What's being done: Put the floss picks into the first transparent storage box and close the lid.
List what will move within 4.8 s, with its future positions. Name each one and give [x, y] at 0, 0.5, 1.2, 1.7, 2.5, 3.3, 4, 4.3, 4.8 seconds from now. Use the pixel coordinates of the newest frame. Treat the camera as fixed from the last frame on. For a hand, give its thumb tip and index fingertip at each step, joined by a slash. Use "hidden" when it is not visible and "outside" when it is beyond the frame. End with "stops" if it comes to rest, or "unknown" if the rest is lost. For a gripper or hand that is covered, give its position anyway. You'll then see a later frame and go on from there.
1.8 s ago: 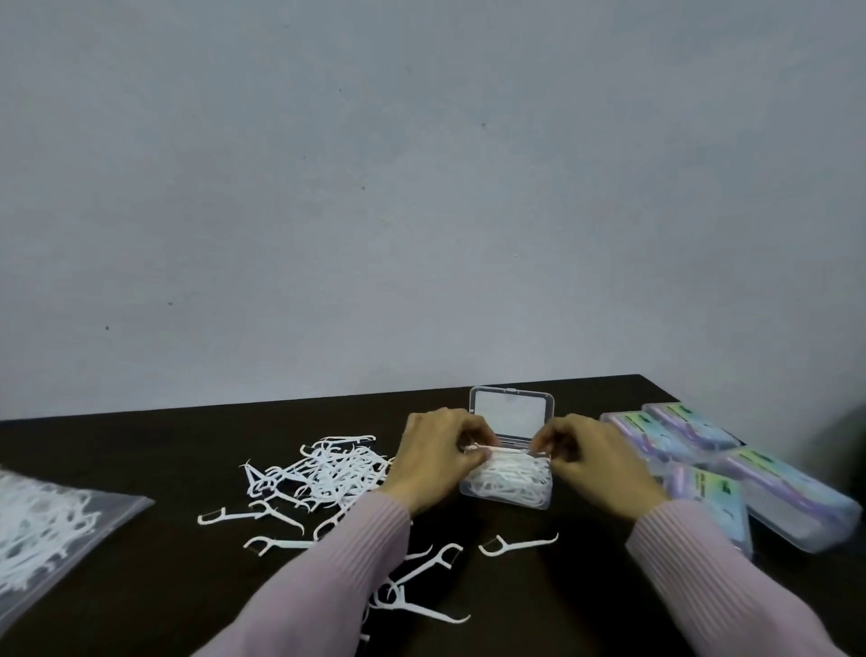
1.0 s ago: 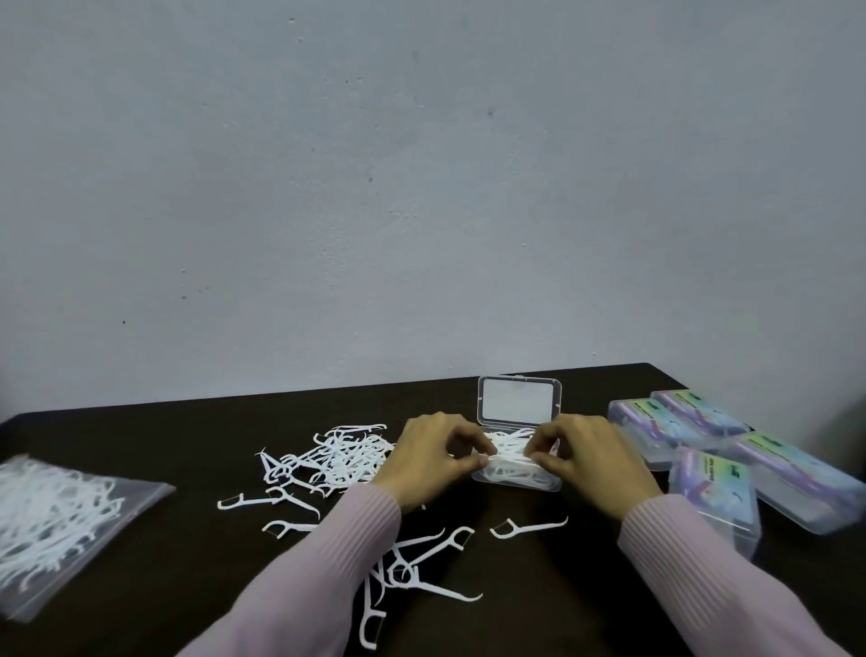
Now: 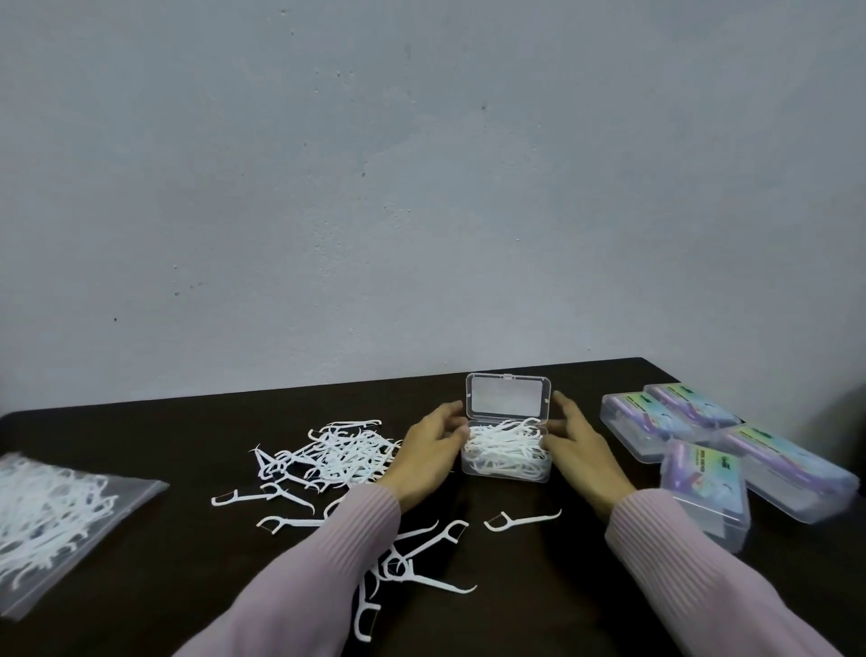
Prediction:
clear plastic floss box with pastel label: [507, 447] [508, 447] [498, 450] [493, 450] [475, 459] [478, 458] [486, 460] [497, 462] [484, 459]
small bunch of white floss picks: [391, 558] [391, 558] [391, 558] [391, 558] [387, 561] [418, 534] [477, 449] [505, 451] hidden
left hand: [464, 424]/[464, 402] [470, 437]/[468, 413] [481, 450]/[470, 407] [447, 446]/[454, 421] [391, 564]/[419, 522] [414, 522]/[410, 513] [470, 432]/[467, 421] [501, 437]/[502, 422] [437, 389]/[445, 393]
right hand: [541, 430]/[546, 386] [526, 424]/[524, 413] [518, 424]/[517, 408] [517, 415]/[510, 409] [506, 413]/[504, 425] [518, 406]/[511, 420] [527, 400]/[514, 417] [528, 398]/[516, 417] [523, 411]/[495, 420]

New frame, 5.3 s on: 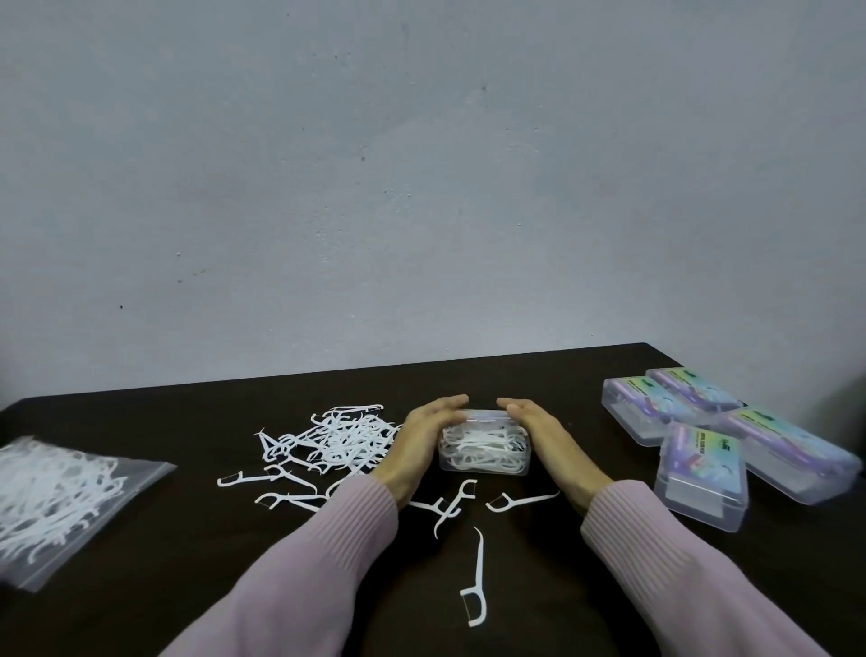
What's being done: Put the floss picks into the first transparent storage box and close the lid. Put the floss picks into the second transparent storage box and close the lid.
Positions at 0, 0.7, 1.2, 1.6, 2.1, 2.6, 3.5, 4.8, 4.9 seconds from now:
clear plastic floss box with pastel label: [484, 443] [485, 444] [488, 443] [485, 439] [426, 387] [440, 360] stops
clear plastic floss box with pastel label: [645, 409] [645, 409] [645, 409] [645, 409] [645, 409] [645, 409] [645, 409] [478, 421] [467, 424]
left hand: [468, 416]/[475, 400] [469, 451]/[480, 407] [468, 450]/[484, 402] [470, 441]/[467, 381] [347, 378]/[357, 358] [360, 382]/[361, 346] [502, 514]/[495, 431] [426, 448]/[435, 408] [434, 453]/[445, 412]
right hand: [505, 399]/[487, 398] [506, 421]/[494, 401] [503, 419]/[491, 400] [479, 443]/[476, 403] [433, 392]/[421, 363] [447, 381]/[436, 341] [548, 429]/[554, 380] [469, 437]/[486, 382] [452, 444]/[472, 381]

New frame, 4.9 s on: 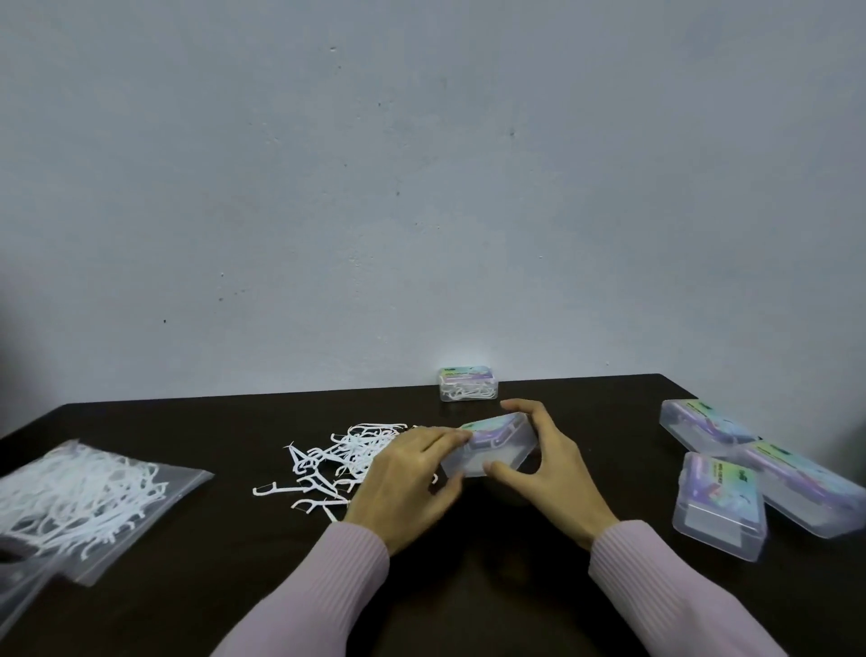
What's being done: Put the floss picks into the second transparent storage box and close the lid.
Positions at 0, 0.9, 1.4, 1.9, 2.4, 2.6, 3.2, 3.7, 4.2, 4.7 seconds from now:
small bunch of white floss picks: hidden hidden hidden hidden hidden hidden hidden hidden [336, 474] [341, 451]
small bunch of white floss picks: hidden hidden hidden hidden hidden hidden hidden hidden [373, 467] [380, 441]
left hand: [461, 472]/[472, 433] [447, 455]/[455, 434] [413, 455]/[430, 414] [379, 444]/[396, 406] [326, 471]/[330, 435] [325, 492]/[340, 434] [332, 474]/[341, 445] [331, 461]/[343, 423] [334, 470]/[347, 446] [325, 448]/[335, 429]
right hand: [478, 464]/[498, 404] [470, 468]/[493, 425] [500, 481]/[526, 413] [498, 485]/[523, 422] [421, 483]/[417, 445] [399, 476]/[377, 424] [376, 456]/[369, 435] [387, 447]/[375, 433] [372, 454]/[363, 439] [399, 455]/[390, 441]

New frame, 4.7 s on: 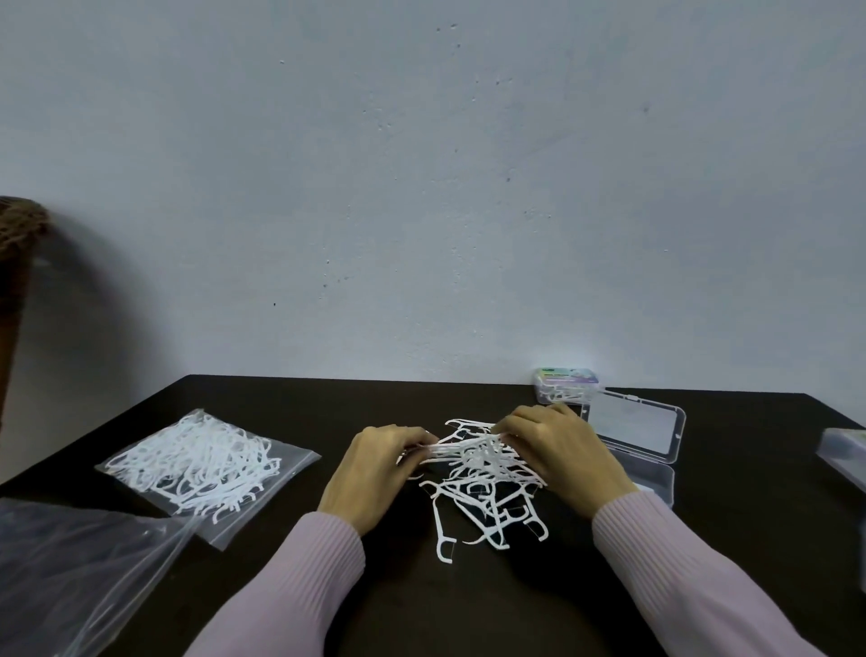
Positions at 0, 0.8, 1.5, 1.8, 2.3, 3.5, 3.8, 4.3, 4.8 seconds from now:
small bunch of white floss picks: [447, 447] [479, 431] [625, 391] [668, 410] [685, 442] [650, 478] [654, 484] [653, 492] [653, 492]
small bunch of white floss picks: [487, 442] [561, 404] [613, 486] [613, 486] [613, 486] hidden hidden hidden hidden
left hand: [431, 442]/[440, 423] [446, 437]/[457, 424] [561, 403]/[559, 393] [600, 424]/[601, 415] [615, 462]/[611, 415] [576, 451]/[608, 448] [578, 449]/[605, 449] [580, 446]/[603, 450] [552, 447]/[585, 458]
right hand: [506, 459]/[498, 443] [577, 409]/[567, 392] [621, 455]/[609, 442] [655, 469]/[644, 459] [651, 457]/[666, 447] [634, 478]/[622, 464] [635, 480]/[622, 471] [638, 464]/[625, 457] [606, 439]/[588, 443]

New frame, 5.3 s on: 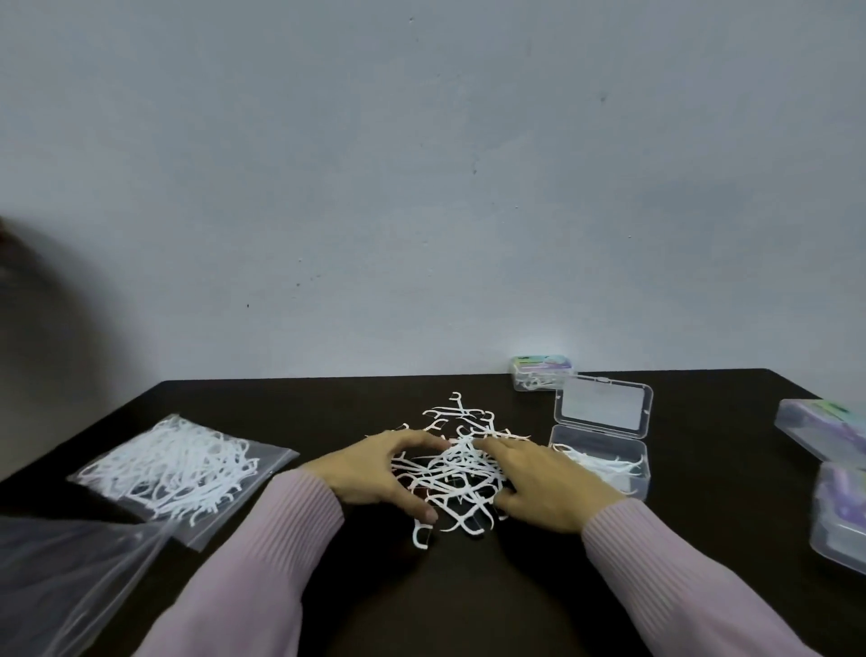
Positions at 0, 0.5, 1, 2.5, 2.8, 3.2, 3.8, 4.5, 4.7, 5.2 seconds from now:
bunch of white floss picks: [460, 470] [463, 470] [469, 468] [613, 421] [600, 435] [602, 461] [596, 460] [607, 440] [606, 428] [594, 416]
left hand: [437, 515]/[456, 442] [431, 492]/[450, 444] [436, 474]/[444, 457] [583, 425]/[595, 414] [595, 437]/[601, 413] [560, 427]/[572, 418] [574, 443]/[579, 439] [582, 442]/[583, 441] [594, 435]/[585, 428] [599, 411]/[591, 415]
right hand: [491, 480]/[464, 427] [492, 473]/[478, 441] [496, 443]/[483, 437] [625, 425]/[609, 404] [629, 441]/[619, 431] [625, 444]/[614, 437] [611, 452]/[606, 444] [626, 416]/[616, 406] [620, 410]/[620, 396] [592, 427]/[582, 408]

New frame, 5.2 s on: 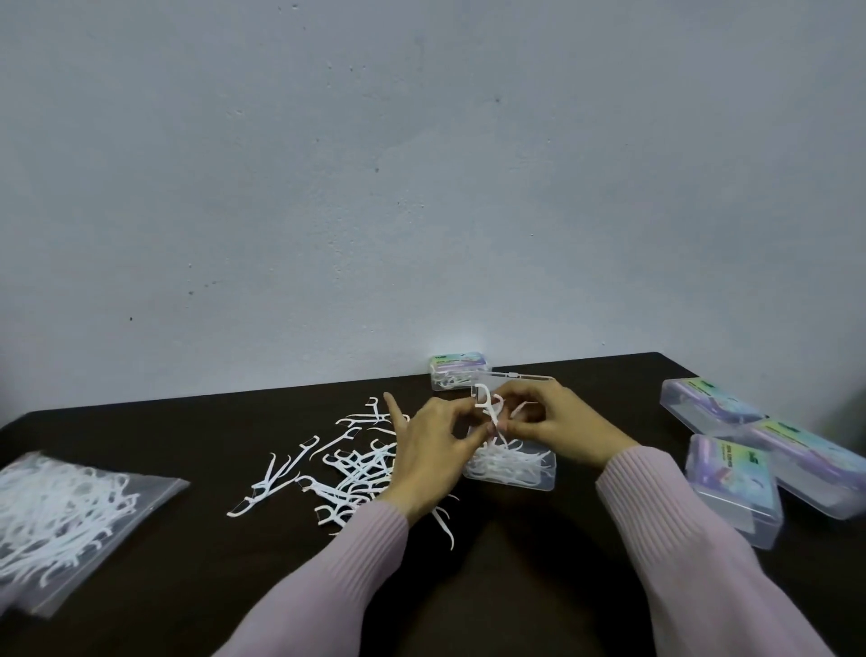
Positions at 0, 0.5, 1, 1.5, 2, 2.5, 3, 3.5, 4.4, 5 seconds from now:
bunch of white floss picks: [491, 413] [507, 443] [494, 449] [505, 464] stops
bunch of white floss picks: hidden hidden hidden hidden [366, 484] [366, 484] [366, 484] [366, 484] [332, 512] [330, 519]
left hand: [495, 408]/[491, 412] [508, 431]/[504, 417] [479, 429]/[487, 426] [497, 442]/[507, 432] [483, 433]/[498, 420] [481, 430]/[485, 427] [490, 428]/[488, 432] [393, 457]/[407, 452] [355, 521]/[366, 462] [342, 508]/[352, 485]
right hand: [490, 424]/[480, 406] [509, 377]/[503, 372] [506, 442]/[501, 435] [517, 451]/[499, 446] [515, 454]/[499, 443] [520, 452]/[500, 446] [518, 435]/[504, 439] [453, 442]/[439, 444] [408, 497]/[401, 469] [408, 489]/[411, 469]

